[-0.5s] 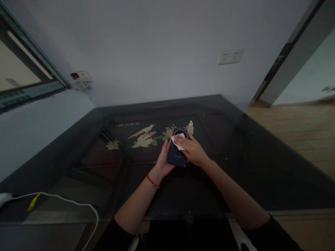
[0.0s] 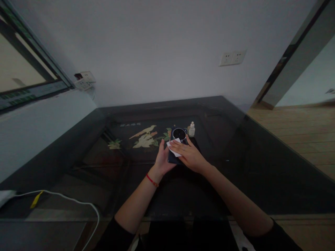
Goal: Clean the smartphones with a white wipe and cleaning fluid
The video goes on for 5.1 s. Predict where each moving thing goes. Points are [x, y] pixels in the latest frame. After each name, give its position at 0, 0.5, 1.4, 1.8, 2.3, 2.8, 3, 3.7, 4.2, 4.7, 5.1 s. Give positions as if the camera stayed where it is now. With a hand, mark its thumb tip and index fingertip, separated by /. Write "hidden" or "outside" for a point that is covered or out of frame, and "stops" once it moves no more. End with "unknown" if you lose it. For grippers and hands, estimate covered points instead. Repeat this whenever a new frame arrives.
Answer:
blue smartphone: [177, 146] [177, 144] [174, 143] [176, 144] [175, 146] [175, 145] [173, 143] [182, 155] [173, 146] [173, 146] [176, 141]
white wipe: [174, 146] [183, 142] [175, 151] [188, 139] [192, 137] [187, 139] [179, 150] [183, 140] [208, 136] [215, 150] [217, 149]
left hand: [166, 140]/[179, 139] [163, 139]/[175, 136] [164, 140]/[173, 138] [166, 141]/[175, 136] [167, 141]/[175, 138] [167, 141]/[175, 138] [165, 141]/[171, 140] [177, 144]/[184, 142] [166, 141]/[173, 138] [170, 142]/[174, 138] [170, 141]/[174, 136]
right hand: [178, 154]/[166, 147] [187, 148]/[178, 137] [183, 158]/[171, 155] [191, 142]/[183, 138] [194, 136]/[188, 136] [190, 144]/[182, 138] [180, 155]/[172, 153] [185, 146]/[175, 140] [211, 133]/[207, 130] [208, 147]/[205, 144] [176, 149]/[177, 140]

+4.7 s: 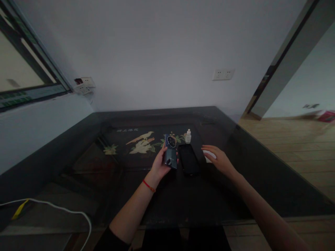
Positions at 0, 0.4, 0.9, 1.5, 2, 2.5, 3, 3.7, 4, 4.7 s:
blue smartphone: [170, 151] [173, 147] [198, 154] [187, 156] [185, 153] [183, 153] [180, 151] [179, 150] [179, 151] [189, 162]
black phone case: [189, 160] [189, 160] [189, 160] [181, 158] [181, 156] [183, 154] [180, 152] [180, 151] [180, 151] [190, 162]
left hand: [168, 148]/[171, 144] [168, 147]/[172, 142] [178, 157]/[177, 154] [178, 154]/[177, 154] [180, 152]/[180, 148] [181, 152]/[178, 145] [181, 151]/[175, 145] [180, 150]/[176, 144] [180, 151]/[176, 144] [190, 164]/[191, 152]
right hand: [203, 153]/[200, 150] [173, 155]/[174, 146] [200, 153]/[203, 148] [189, 155]/[192, 151] [188, 153]/[191, 149] [187, 154]/[187, 147] [185, 155]/[184, 144] [186, 161]/[183, 163] [185, 161]/[185, 164] [200, 147]/[196, 148]

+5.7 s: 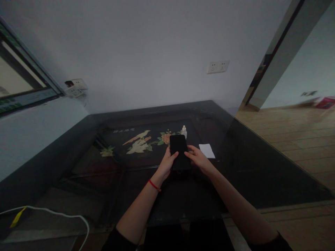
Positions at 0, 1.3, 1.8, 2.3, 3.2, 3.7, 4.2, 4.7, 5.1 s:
white wipe: [207, 151] [207, 151] [207, 149] [192, 153] stops
left hand: [179, 151]/[175, 145] [177, 173]/[174, 158] [176, 172]/[173, 157] [176, 173]/[173, 159] [177, 174]/[173, 159] [176, 173]/[172, 159] [168, 153]/[169, 157] [170, 149]/[170, 144] [168, 148]/[164, 142]
right hand: [183, 152]/[184, 148] [185, 154]/[185, 150] [194, 150]/[194, 145] [189, 155]/[190, 153] [179, 139]/[180, 135] [193, 137]/[194, 137] [198, 154]/[203, 161] [192, 156]/[189, 150] [190, 152]/[190, 150]

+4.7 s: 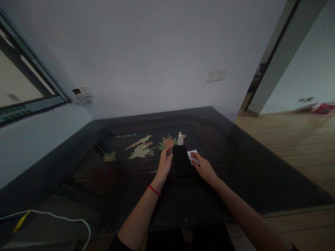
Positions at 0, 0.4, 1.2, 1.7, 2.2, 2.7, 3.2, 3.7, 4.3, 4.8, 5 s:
blue smartphone: [182, 160] [182, 160] [182, 160] [182, 160] [182, 160] [182, 160] [182, 160] [180, 160] [176, 157] [175, 159] [176, 161]
black phone case: [182, 161] [182, 161] [182, 161] [182, 161] [182, 161] [182, 161] [182, 161] [180, 160] [176, 157] [175, 159] [176, 162]
left hand: [171, 154]/[172, 149] [170, 152]/[166, 146] [172, 153]/[167, 148] [173, 155]/[168, 149] [174, 154]/[169, 149] [175, 156]/[170, 150] [176, 158]/[169, 149] [172, 157]/[171, 150] [175, 153]/[173, 146] [175, 155]/[174, 155] [176, 156]/[174, 156]
right hand: [193, 161]/[190, 155] [191, 156]/[191, 155] [190, 162]/[189, 158] [189, 162]/[188, 158] [189, 162]/[188, 159] [190, 162]/[188, 159] [189, 161]/[186, 157] [189, 160]/[187, 156] [190, 156]/[188, 152] [190, 154]/[186, 153] [192, 157]/[187, 155]

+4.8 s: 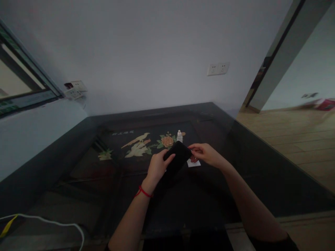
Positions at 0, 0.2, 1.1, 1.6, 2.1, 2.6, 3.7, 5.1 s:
blue smartphone: [173, 160] [174, 163] [174, 164] [176, 165] [179, 167] [178, 168] [183, 161] hidden
black phone case: [173, 161] [174, 163] [174, 165] [176, 166] [179, 168] [178, 169] [176, 160] [169, 159]
left hand: [174, 155]/[173, 156] [175, 157]/[172, 157] [174, 157]/[170, 161] [176, 159]/[172, 163] [179, 164]/[175, 165] [178, 165]/[173, 166] [175, 150]/[183, 150] [164, 148]/[167, 147]
right hand: [190, 154]/[186, 153] [193, 159]/[187, 156] [193, 159]/[186, 157] [192, 158]/[185, 157] [191, 158]/[185, 157] [191, 160]/[185, 157] [189, 142]/[185, 137] unknown

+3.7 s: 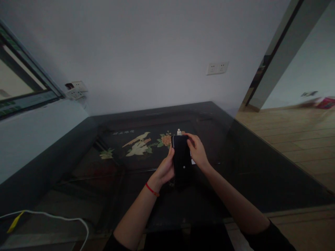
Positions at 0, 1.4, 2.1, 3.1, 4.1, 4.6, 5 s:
blue smartphone: [182, 158] hidden [178, 164] [178, 165] [181, 165] stops
black phone case: [175, 158] [169, 157] [162, 162] [162, 162] [160, 159] stops
small cleaning fluid bottle: [179, 134] [179, 134] [179, 134] [179, 134] [183, 137] [188, 139] [188, 139]
white bottle cap: [179, 130] [179, 130] [179, 130] [179, 130] [184, 131] [188, 134] [189, 132]
left hand: [174, 148]/[182, 148] [164, 146]/[167, 145] [161, 156]/[157, 151] [161, 157]/[155, 154] [185, 139]/[182, 138] [190, 142]/[188, 139] [190, 142]/[188, 139]

